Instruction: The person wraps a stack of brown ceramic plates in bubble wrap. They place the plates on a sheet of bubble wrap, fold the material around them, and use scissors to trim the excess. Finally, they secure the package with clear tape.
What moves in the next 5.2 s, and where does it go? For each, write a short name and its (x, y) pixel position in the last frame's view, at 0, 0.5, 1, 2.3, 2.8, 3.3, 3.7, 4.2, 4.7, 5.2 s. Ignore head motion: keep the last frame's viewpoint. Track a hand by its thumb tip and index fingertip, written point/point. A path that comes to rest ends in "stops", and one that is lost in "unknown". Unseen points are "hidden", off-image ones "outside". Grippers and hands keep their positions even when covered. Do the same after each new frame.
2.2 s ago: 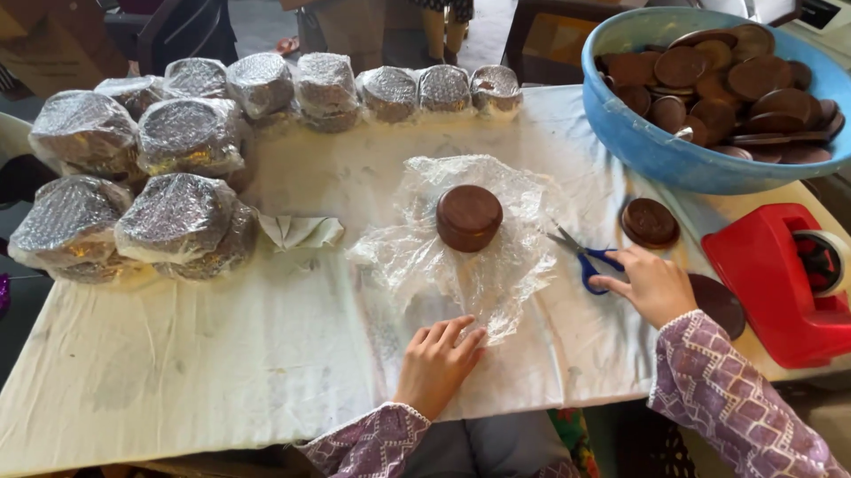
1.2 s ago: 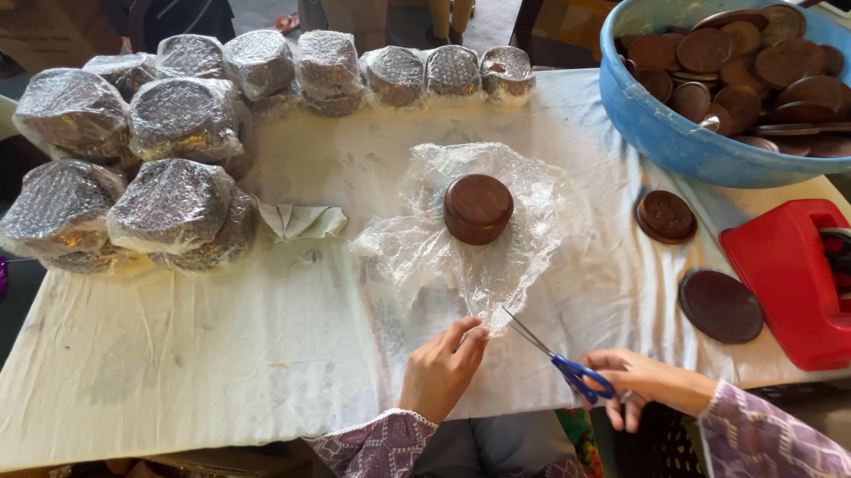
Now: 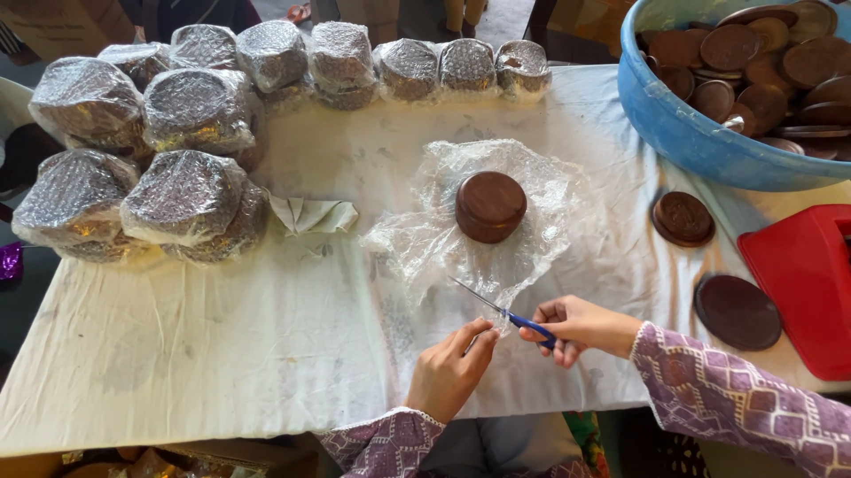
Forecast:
blue-handled scissors: (513, 319) (521, 318) (478, 294) (449, 271) (434, 255) (424, 238) (439, 268) (667, 184) (623, 207) (617, 221)
clear bubble wrap sheet: (481, 232) (495, 224) (492, 216) (485, 209) (488, 200) (490, 193) (495, 216) stops
small bubble wrap offcut: hidden hidden hidden hidden hidden (382, 243) (353, 221) (363, 233) (378, 238) (391, 248)
left hand: (488, 347)/(493, 334) (412, 261)/(411, 244) (417, 272)/(415, 261) (395, 246)/(387, 245) (397, 251)/(389, 251) (397, 255)/(387, 253) (368, 231)/(359, 228) (367, 229)/(336, 202) (371, 233)/(349, 214) (368, 241)/(373, 226)
right hand: (528, 331)/(539, 339) (532, 319)/(537, 338) (487, 294)/(509, 326) (455, 272)/(477, 297) (436, 266)/(461, 274) (424, 235)/(448, 262) (447, 285)/(467, 286) (661, 219)/(704, 202) (641, 221)/(664, 211) (431, 283)/(423, 239)

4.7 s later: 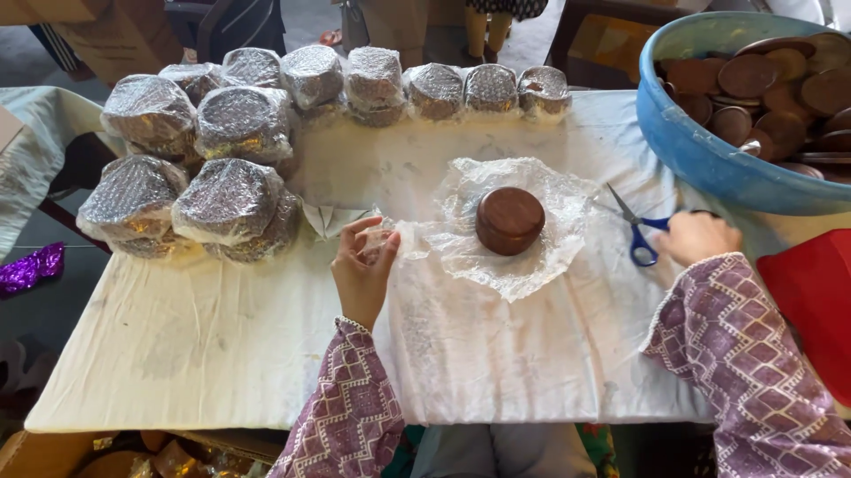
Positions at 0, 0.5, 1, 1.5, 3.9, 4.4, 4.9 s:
small bubble wrap offcut: (400, 240) (412, 251) (437, 240) (424, 243) hidden hidden hidden
left hand: (395, 235)/(376, 217) (392, 243)/(396, 230) (429, 252)/(439, 228) (420, 254)/(397, 225) (72, 472)/(89, 465) (419, 211)/(411, 203) (436, 223)/(423, 203)
right hand: (653, 237)/(675, 229) (448, 281)/(443, 241) (452, 243)/(447, 221) (436, 261)/(432, 248) (450, 236)/(445, 226) (552, 179)/(561, 160) (503, 220)/(527, 174)

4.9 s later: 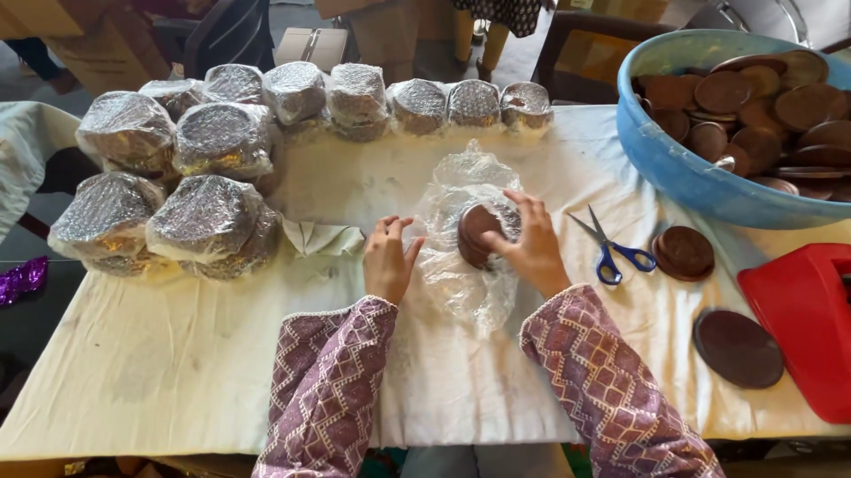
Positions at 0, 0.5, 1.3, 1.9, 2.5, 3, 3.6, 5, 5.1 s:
clear bubble wrap sheet: (473, 239) (497, 228) (486, 250) (478, 243) (482, 247) (482, 243) (488, 245) (485, 253) (478, 254)
left hand: (421, 239)/(407, 219) (415, 239)/(406, 238) (422, 232)/(402, 229) (418, 242)/(392, 223) (461, 267)/(450, 254) (473, 294)/(438, 230) (434, 260)/(414, 215) (415, 241)/(383, 207) (410, 240)/(380, 205)
right hand: (487, 235)/(510, 188) (567, 222)/(569, 196) (479, 262)/(485, 212) (489, 279)/(492, 207) (487, 280)/(497, 208) (486, 261)/(506, 194) (542, 287)/(549, 208) (535, 214)/(536, 187) (526, 218)/(528, 198)

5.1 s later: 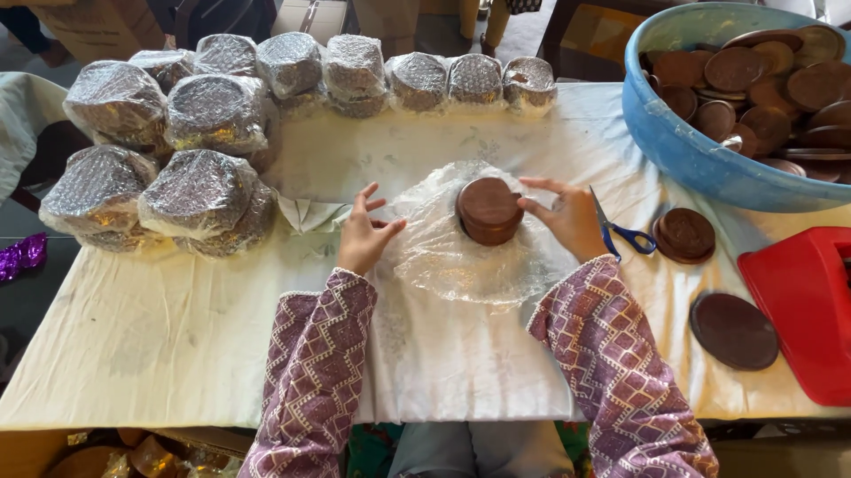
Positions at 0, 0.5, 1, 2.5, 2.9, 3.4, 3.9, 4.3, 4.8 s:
stack of brown ceramic plates: (489, 211) (489, 211) (482, 212) (487, 216) (484, 217) (481, 218) (479, 215) (482, 234) (484, 236)
clear bubble wrap sheet: (473, 235) (463, 230) (459, 228) (489, 220) (486, 221) (472, 217) (478, 217) (480, 237) (484, 239)
left hand: (406, 220)/(375, 184) (431, 222)/(421, 210) (451, 248)/(440, 225) (491, 187)/(487, 188) (495, 189)/(489, 187) (411, 213)/(414, 201) (479, 178)/(484, 165) (468, 228)/(463, 203) (479, 251)/(477, 234)
right hand: (523, 199)/(525, 178) (492, 218)/(495, 195) (478, 238)/(469, 198) (495, 220)/(483, 200) (489, 208)/(490, 201) (491, 201)/(486, 197) (494, 208)/(493, 202) (495, 236)/(489, 230) (493, 229)/(491, 220)

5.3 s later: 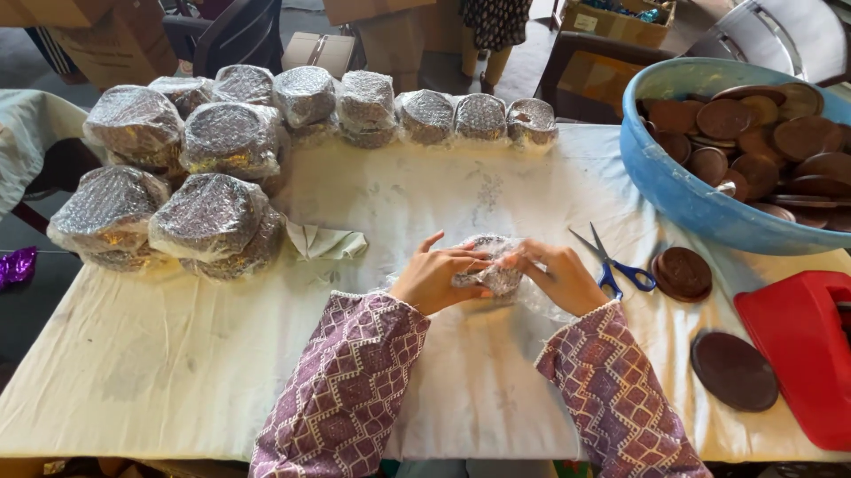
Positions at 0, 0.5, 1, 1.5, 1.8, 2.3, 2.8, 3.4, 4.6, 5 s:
clear bubble wrap sheet: (491, 270) (483, 266) (474, 265) (484, 264) (481, 263) (485, 262) (474, 262) (469, 255) (474, 255) (483, 260)
left hand: (485, 294)/(488, 266) (456, 262)/(454, 251) (408, 224)/(403, 214) (458, 239)/(454, 231) (462, 237)/(462, 226) (477, 238)/(474, 230) (433, 241)/(432, 220) (375, 212)/(363, 194) (415, 202)/(410, 202) (438, 220)/(434, 215)
right hand: (513, 261)/(511, 253) (501, 245)/(503, 246) (501, 242)/(502, 241) (497, 241)/(499, 242) (486, 247)/(491, 241) (488, 252)/(488, 227) (492, 255)/(483, 250) (495, 260)/(483, 254) (494, 260)/(482, 252) (497, 254)/(484, 246)

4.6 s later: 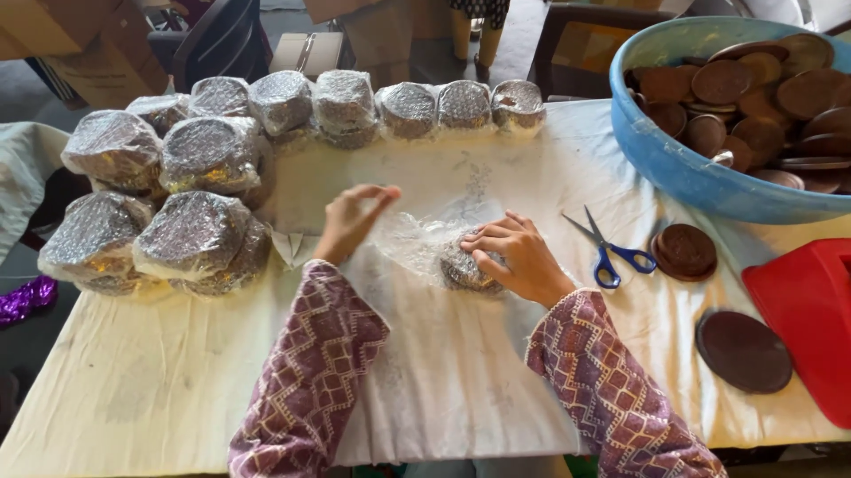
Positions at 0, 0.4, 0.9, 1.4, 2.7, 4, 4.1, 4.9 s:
clear bubble wrap sheet: (457, 251) (466, 256) (470, 259) (472, 253) (469, 255) (472, 256) stops
left hand: (398, 200)/(394, 200) (421, 218)/(417, 213) (484, 274)/(468, 240) (499, 295)/(468, 235) (497, 293)/(465, 237) (499, 300)/(473, 247) (500, 302)/(475, 245) (498, 290)/(479, 248)
right hand: (477, 255)/(466, 248) (479, 249)/(466, 242) (502, 243)/(511, 225) (547, 241)/(555, 225) (564, 254)/(562, 232) (482, 287)/(484, 253) (480, 287)/(489, 252) outside

